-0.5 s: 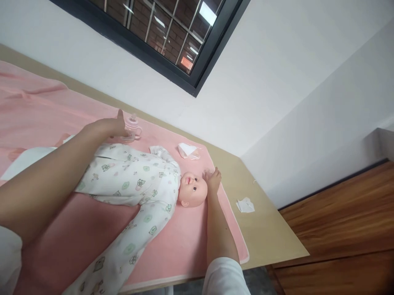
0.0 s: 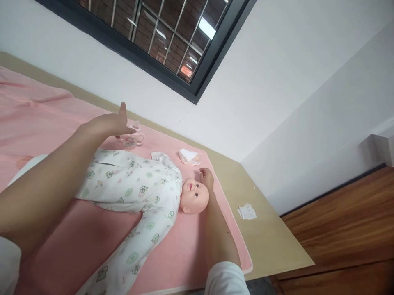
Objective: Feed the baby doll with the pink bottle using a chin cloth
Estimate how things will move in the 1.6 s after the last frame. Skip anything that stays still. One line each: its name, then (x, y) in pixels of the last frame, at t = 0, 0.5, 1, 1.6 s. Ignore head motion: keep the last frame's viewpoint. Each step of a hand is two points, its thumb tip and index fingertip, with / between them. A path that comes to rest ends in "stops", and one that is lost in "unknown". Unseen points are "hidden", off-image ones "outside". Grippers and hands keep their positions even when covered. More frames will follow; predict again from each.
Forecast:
right hand: (203, 175)/(199, 171) (198, 172)/(193, 170) stops

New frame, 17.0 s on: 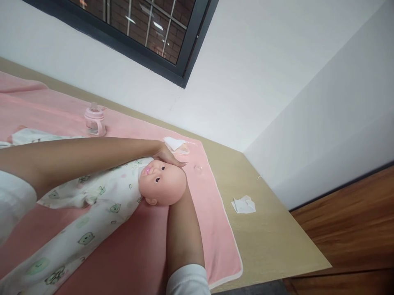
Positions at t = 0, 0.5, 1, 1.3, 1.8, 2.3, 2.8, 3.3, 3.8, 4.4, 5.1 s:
baby doll in white printed onesie: (95, 186) (98, 185) (94, 173) stops
white chin cloth: (174, 143) (174, 143) (174, 143) (174, 143) (174, 143) (182, 159) (161, 146) (146, 150) (145, 138) (146, 174) (148, 180)

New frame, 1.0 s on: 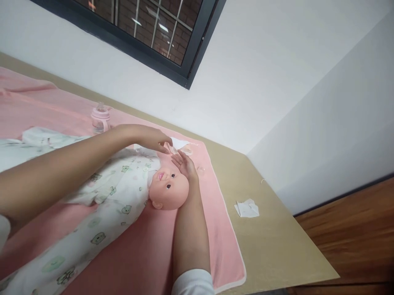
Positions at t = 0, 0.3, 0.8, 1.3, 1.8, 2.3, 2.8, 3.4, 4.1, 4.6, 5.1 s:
white chin cloth: (179, 143) (179, 143) (177, 144) (185, 160) (165, 147) (151, 151) (149, 139) (151, 175) (152, 181) (151, 180) (153, 178)
right hand: (182, 153)/(179, 150) (179, 153)/(179, 149) (176, 157)/(179, 148) (189, 149)/(191, 148) (166, 137)/(162, 132) (160, 135)/(155, 126) (154, 128)/(178, 97) (187, 162)/(189, 159) (186, 162)/(186, 161) stops

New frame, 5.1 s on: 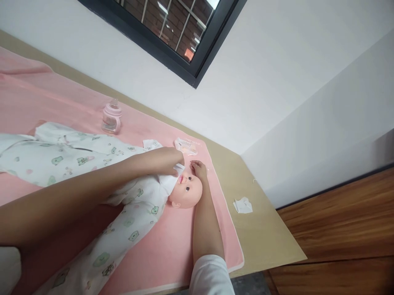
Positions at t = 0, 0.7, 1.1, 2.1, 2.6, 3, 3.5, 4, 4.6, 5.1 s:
white chin cloth: (171, 179) (173, 177) (174, 176) (177, 175) (177, 179) (177, 176) (177, 173) (175, 184) (173, 183) (173, 179)
left hand: (174, 172)/(170, 169) (174, 169)/(174, 170) (175, 169)/(172, 170) (178, 169)/(174, 172) (174, 174)/(177, 177) (175, 171)/(176, 175) (177, 166)/(176, 169) (173, 174)/(176, 178) (170, 177)/(171, 177) (171, 171)/(171, 173)

